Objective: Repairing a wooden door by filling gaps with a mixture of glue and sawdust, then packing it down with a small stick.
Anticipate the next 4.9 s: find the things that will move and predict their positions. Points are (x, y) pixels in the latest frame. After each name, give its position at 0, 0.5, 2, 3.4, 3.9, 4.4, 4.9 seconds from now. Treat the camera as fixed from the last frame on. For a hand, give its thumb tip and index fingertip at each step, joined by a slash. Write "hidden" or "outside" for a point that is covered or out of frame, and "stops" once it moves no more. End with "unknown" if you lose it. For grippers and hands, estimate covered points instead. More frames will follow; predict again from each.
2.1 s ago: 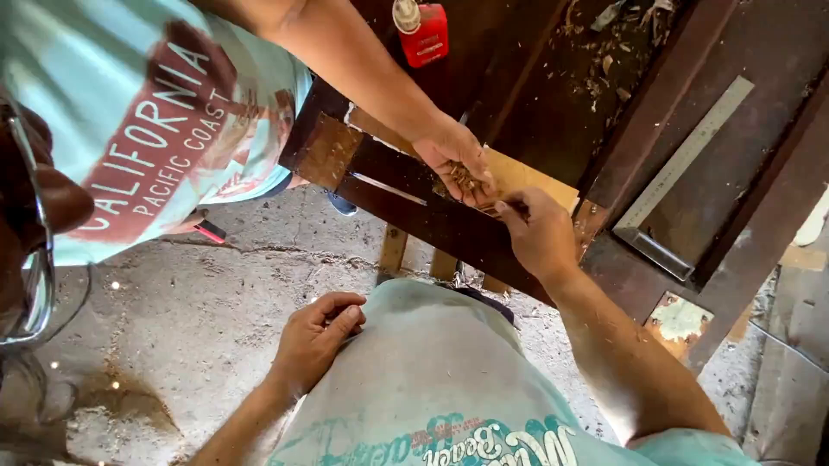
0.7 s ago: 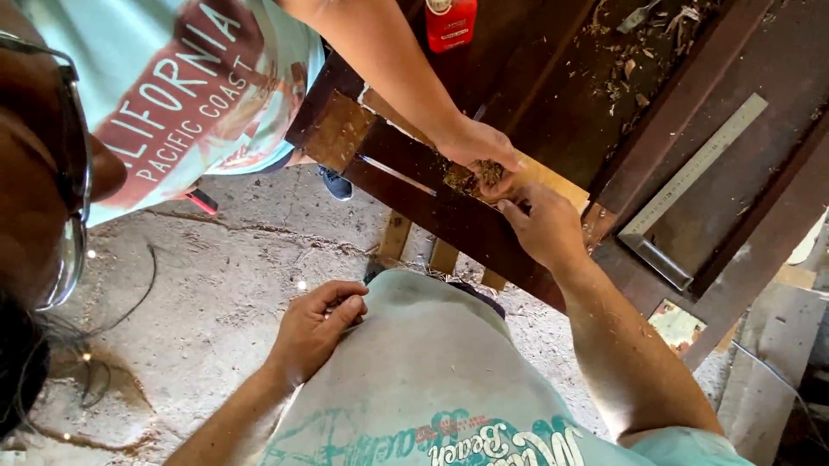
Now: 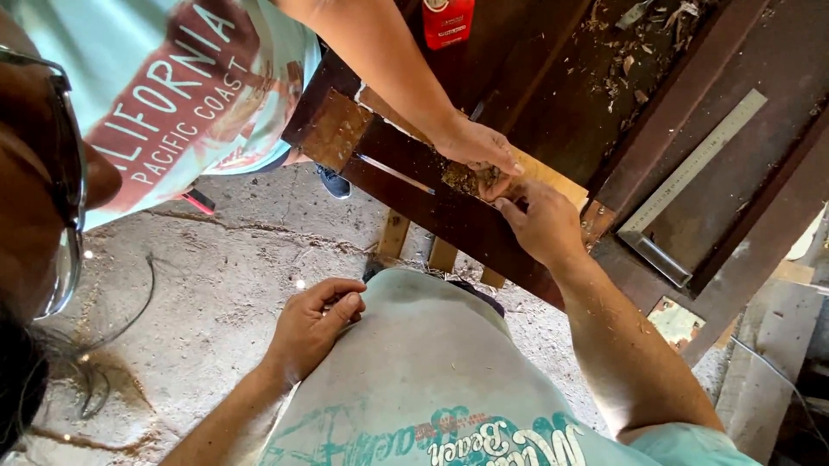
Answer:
left hand: (357, 296)/(365, 290) (355, 293)/(367, 286) (345, 291)/(357, 285) (340, 288)/(351, 281) stops
right hand: (498, 200)/(507, 201) (502, 202)/(508, 200) (473, 202)/(479, 175) (467, 200)/(469, 171) stops

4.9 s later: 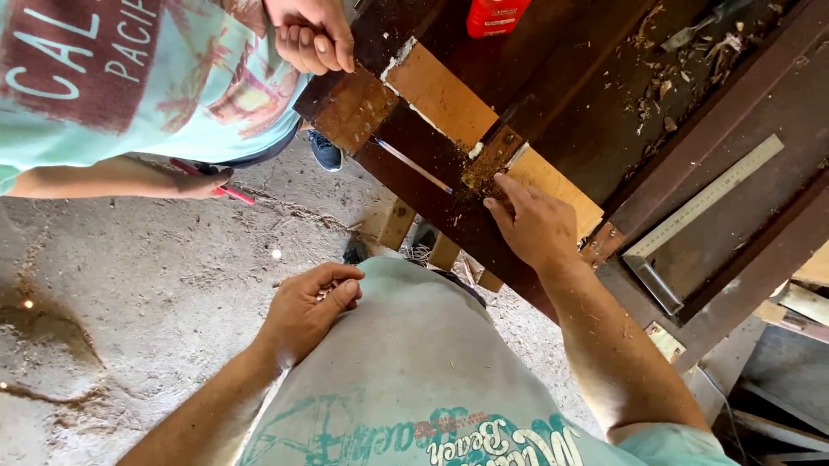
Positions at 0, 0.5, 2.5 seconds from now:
right hand: (488, 200)/(497, 175) (485, 205)/(491, 182) (375, 279)/(370, 278)

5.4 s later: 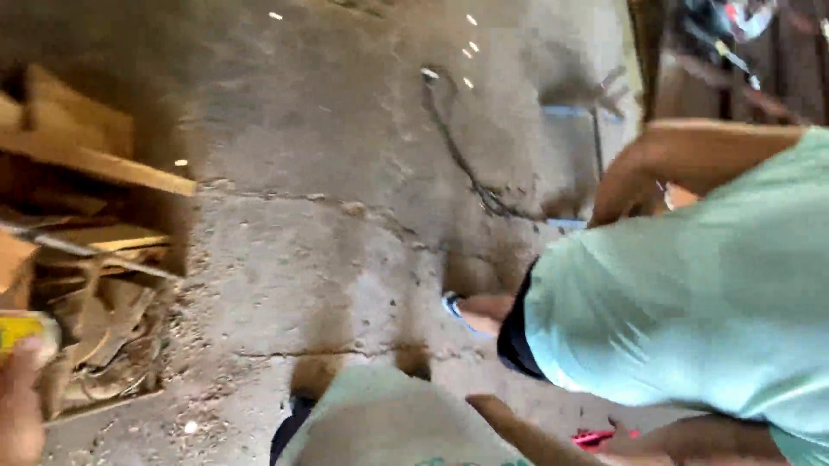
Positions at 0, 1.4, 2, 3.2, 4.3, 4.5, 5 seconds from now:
small open tin can with yellow label: (26, 339) (538, 158) (587, 150) (637, 163) stops
left hand: (37, 340)/(19, 320) (538, 177)/(543, 141) (591, 164)/(587, 137) (649, 171)/(624, 162) (608, 146)/(603, 149) (641, 150)/(643, 150) (633, 156)/(630, 160)
right hand: (466, 406)/(462, 413) (553, 275)/(551, 275) (582, 181)/(581, 173) (626, 169)/(644, 156) stops

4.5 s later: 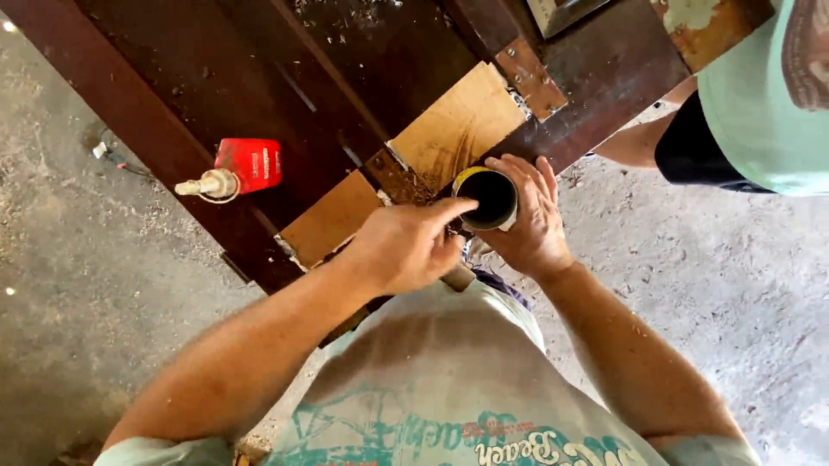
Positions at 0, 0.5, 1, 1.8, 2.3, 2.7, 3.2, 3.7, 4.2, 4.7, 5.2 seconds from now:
left hand: (455, 236)/(474, 203) (455, 229)/(465, 214) (400, 198)/(405, 184) (466, 234)/(456, 215) (411, 208)/(414, 197) (430, 216)/(448, 200) (453, 236)/(460, 224) (407, 215)/(410, 209) (481, 240)/(460, 206) (409, 208)/(413, 190) (436, 219)/(450, 201)

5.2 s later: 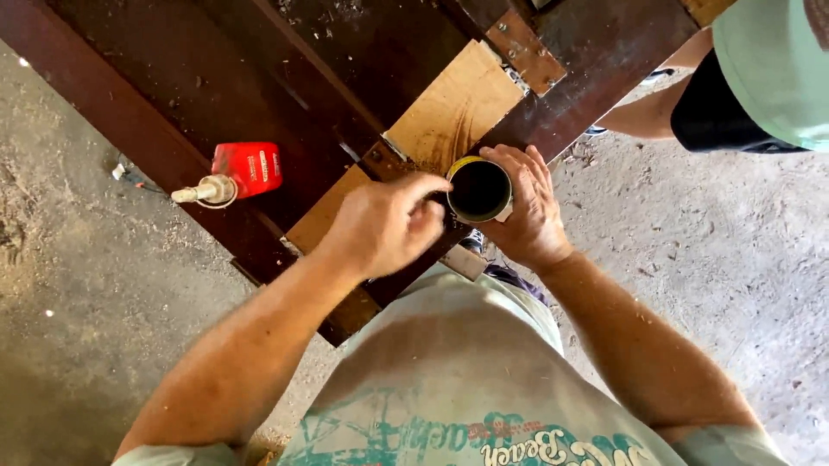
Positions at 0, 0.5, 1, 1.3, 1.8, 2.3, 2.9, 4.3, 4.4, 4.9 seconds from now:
left hand: (433, 207)/(447, 187) (479, 241)/(455, 201) (413, 207)/(411, 184) (406, 205)/(401, 182) (412, 206)/(415, 192) (406, 206)/(420, 175) (404, 207)/(413, 179) (405, 207)/(416, 188) (404, 207)/(415, 187) (496, 236)/(466, 191)

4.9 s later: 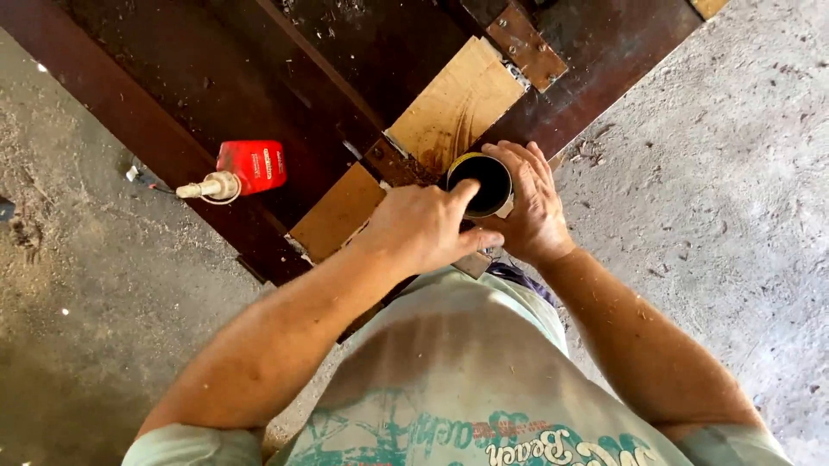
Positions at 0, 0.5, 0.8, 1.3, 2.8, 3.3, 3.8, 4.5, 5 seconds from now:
left hand: (496, 230)/(467, 186) (466, 222)/(467, 204) (410, 199)/(416, 181) (409, 188)/(415, 166) (410, 200)/(418, 175) (445, 212)/(457, 176) (487, 227)/(464, 203) (410, 210)/(422, 185) (410, 211)/(413, 173)

